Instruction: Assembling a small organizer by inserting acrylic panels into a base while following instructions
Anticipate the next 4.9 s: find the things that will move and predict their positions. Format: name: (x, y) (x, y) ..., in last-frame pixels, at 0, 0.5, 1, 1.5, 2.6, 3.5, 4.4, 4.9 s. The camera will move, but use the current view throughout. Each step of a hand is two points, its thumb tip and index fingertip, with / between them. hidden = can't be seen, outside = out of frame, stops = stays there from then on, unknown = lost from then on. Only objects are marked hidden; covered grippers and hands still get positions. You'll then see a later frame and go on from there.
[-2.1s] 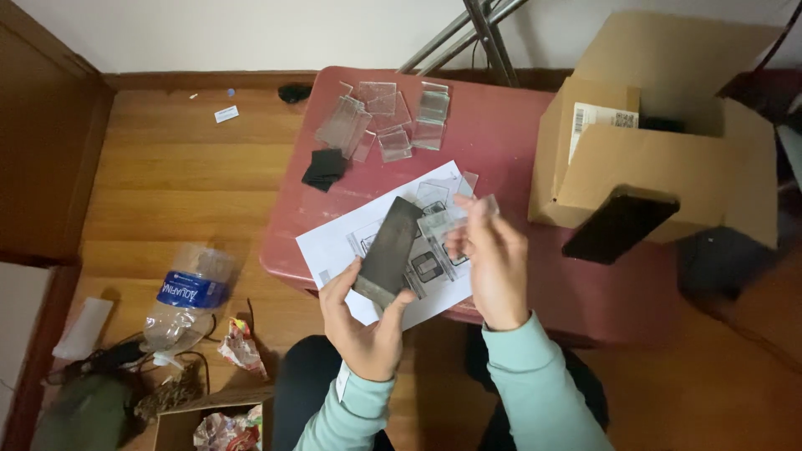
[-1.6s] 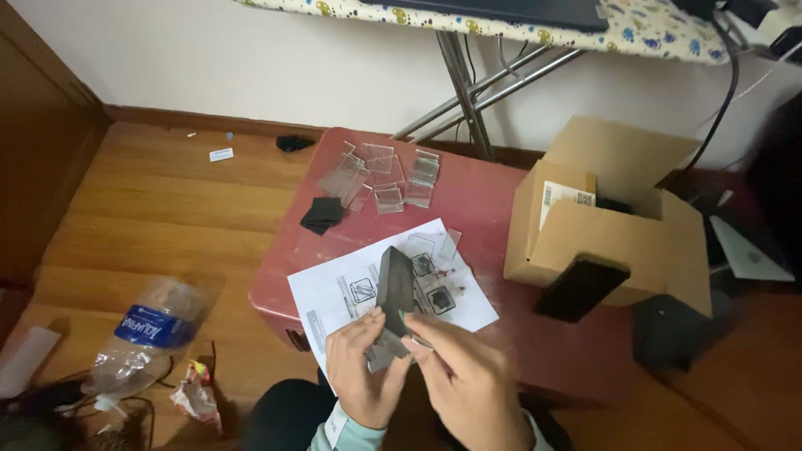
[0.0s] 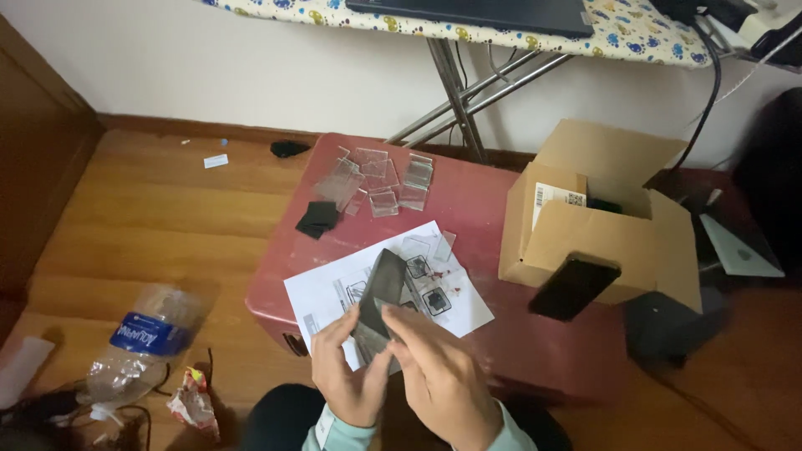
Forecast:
dark grey sharpening stone: (380, 298) (377, 300) (385, 300) (381, 285) (344, 266) (346, 271) (357, 287) (359, 280)
clear rectangular panel: hidden (399, 305) (456, 270) (447, 263) (372, 279) (451, 263) (378, 302) (382, 297)
left hand: (395, 344)/(356, 313) (396, 339)/(345, 310) (409, 339)/(358, 304) (382, 311)/(344, 279) (301, 251)/(304, 215) (303, 252)/(304, 223) (329, 263)/(322, 239) (340, 269)/(322, 258)
right hand: (395, 347)/(388, 312) (405, 325)/(399, 294) (497, 276)/(467, 261) (494, 277)/(460, 260) (375, 298)/(373, 270) (447, 271)/(447, 249) (382, 318)/(378, 295) (390, 316)/(386, 295)

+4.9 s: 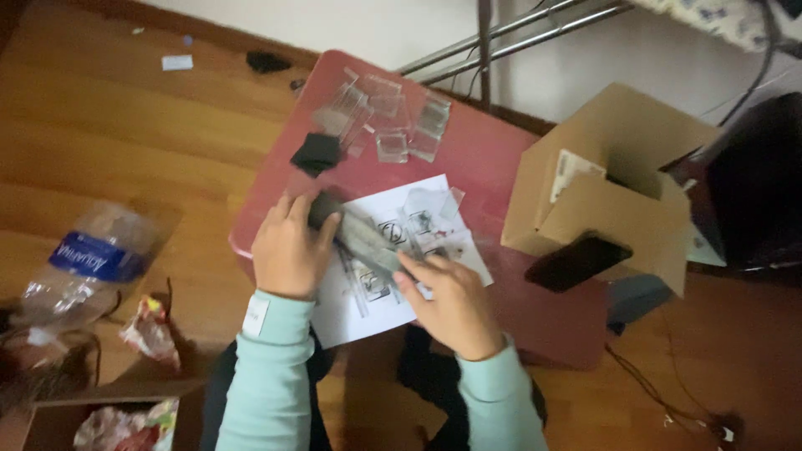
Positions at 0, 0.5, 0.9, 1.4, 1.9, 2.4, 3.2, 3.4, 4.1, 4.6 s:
clear rectangular panel: (390, 259) (394, 267) (387, 261) (394, 259) (402, 266) stops
right hand: (398, 281)/(394, 257) (410, 289)/(402, 262) (400, 282)/(399, 256) (406, 280)/(406, 255) (418, 287)/(414, 262) (427, 288)/(421, 266) (425, 286)/(418, 263) (421, 285)/(416, 262) (413, 283)/(410, 257) (420, 284)/(417, 261)

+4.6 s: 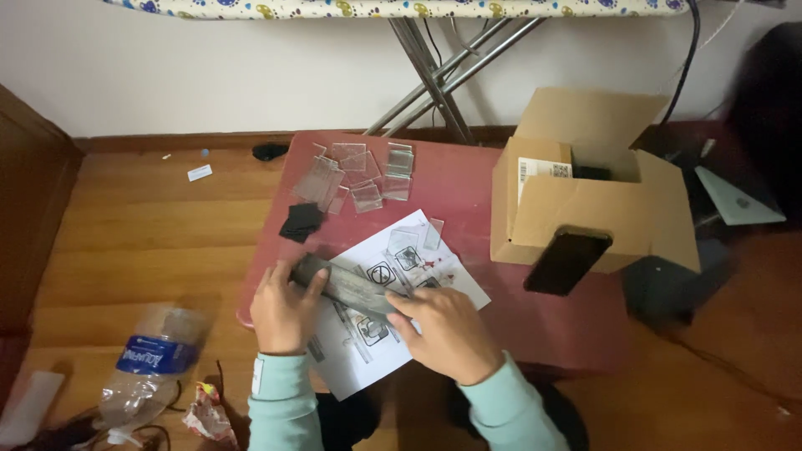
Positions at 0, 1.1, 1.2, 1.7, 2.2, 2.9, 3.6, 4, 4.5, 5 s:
right hand: (396, 317)/(392, 296) (379, 319)/(374, 295) (378, 320)/(374, 298) (378, 318)/(374, 295) (381, 317)/(378, 293) (395, 328)/(392, 308) (385, 320)/(382, 299) (395, 325)/(393, 305) stops

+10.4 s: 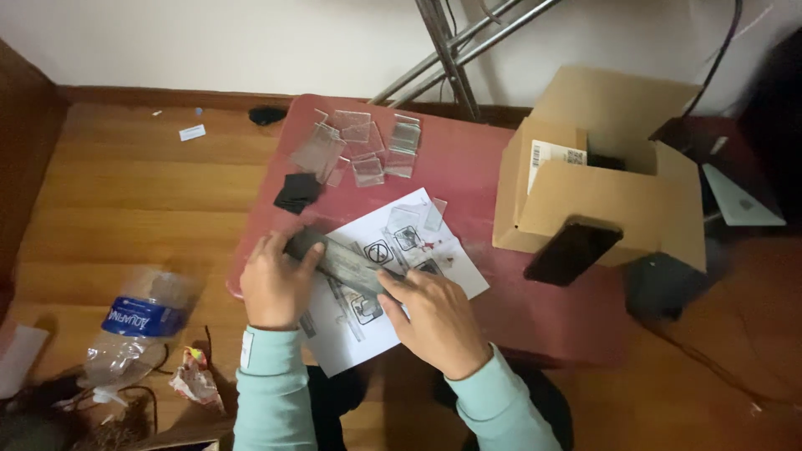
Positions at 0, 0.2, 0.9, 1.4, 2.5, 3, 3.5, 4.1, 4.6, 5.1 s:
right hand: (385, 299)/(383, 273) (390, 299)/(387, 276) (391, 304)/(391, 281) (393, 307)/(390, 284) (389, 298)/(385, 272) (392, 303)/(389, 281) (395, 307)/(394, 283) (396, 303)/(392, 280) (397, 303)/(394, 280) (421, 277)/(417, 259)

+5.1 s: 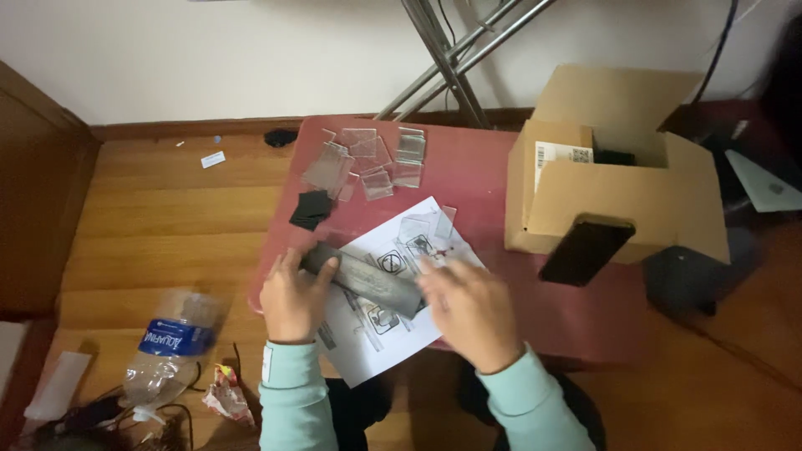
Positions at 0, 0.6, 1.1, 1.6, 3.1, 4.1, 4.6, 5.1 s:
clear rectangular panel: hidden hidden hidden hidden (457, 285) (426, 273) (403, 275) (395, 282)
left hand: (335, 263)/(316, 249) (336, 262)/(315, 250) (335, 265)/(310, 246) (336, 262)/(311, 244) (337, 267)/(314, 261) (337, 268)/(314, 258) (388, 294)/(375, 263) (365, 268)/(369, 268)
right hand: (425, 284)/(421, 267) (400, 224)/(413, 179) outside unknown

